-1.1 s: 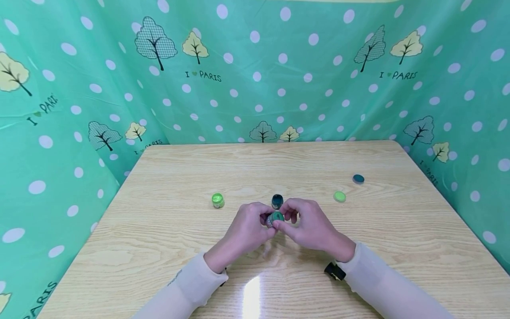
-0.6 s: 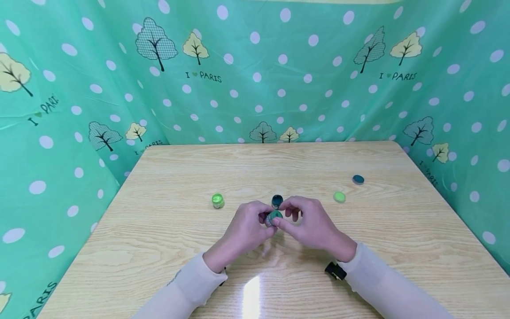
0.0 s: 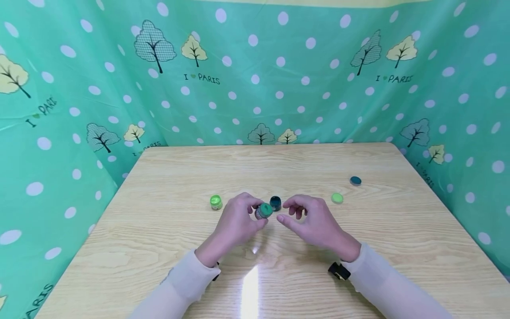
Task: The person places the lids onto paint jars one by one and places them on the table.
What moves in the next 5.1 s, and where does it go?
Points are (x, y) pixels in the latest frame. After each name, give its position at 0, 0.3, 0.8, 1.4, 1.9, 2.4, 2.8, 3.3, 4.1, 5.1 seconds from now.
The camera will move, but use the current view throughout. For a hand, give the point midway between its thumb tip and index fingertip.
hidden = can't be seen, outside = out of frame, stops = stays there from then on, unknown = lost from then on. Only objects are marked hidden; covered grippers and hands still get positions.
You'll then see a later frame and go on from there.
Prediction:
green paint jar with green lid: (265, 211) (256, 202) (242, 190) (224, 179) (209, 179) (202, 184) stops
left hand: (263, 217) (254, 209) (240, 195) (222, 183) (206, 182) (198, 186) (194, 184) (194, 176) (211, 191) (215, 202)
right hand: (278, 215) (283, 213) (290, 212) (295, 212) (295, 213) (296, 214) (297, 213) (299, 210) stops

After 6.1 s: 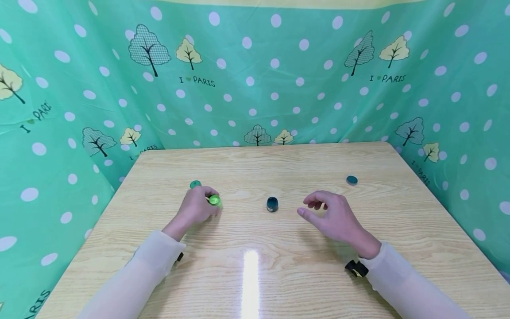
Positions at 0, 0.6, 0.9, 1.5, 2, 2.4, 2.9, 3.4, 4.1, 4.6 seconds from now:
lime green paint jar: (214, 202) (226, 199) (229, 199) (235, 200) (237, 201) (237, 201) (237, 201) (237, 202) (240, 203) (242, 206)
left hand: (214, 203) (226, 203) (230, 203) (234, 204) (236, 205) (237, 206) (237, 206) (237, 206) (239, 208) (241, 211)
right hand: (299, 209) (302, 206) (305, 201) (314, 193) (326, 189) (333, 193) (332, 198) (331, 199) (329, 198) (323, 196)

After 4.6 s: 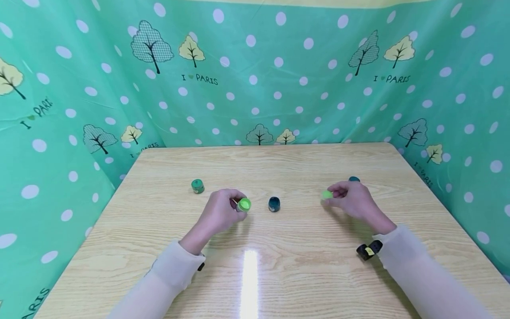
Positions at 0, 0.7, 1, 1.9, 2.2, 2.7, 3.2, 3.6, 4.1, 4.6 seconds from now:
lime green paint jar: (244, 206) (248, 206) (250, 207) (256, 210) (258, 212) (262, 215) (264, 217) (266, 217) stops
lime green lid: (327, 195) (316, 195) (312, 195) (301, 199) (298, 201) (293, 204) (287, 209) (283, 211) (280, 213) (277, 216)
left hand: (243, 210) (247, 212) (249, 213) (254, 215) (256, 216) (260, 219) (263, 221) (265, 222) stops
right hand: (326, 196) (314, 196) (310, 197) (299, 202) (296, 204) (290, 208) (284, 213) (281, 214) (278, 217) (275, 221)

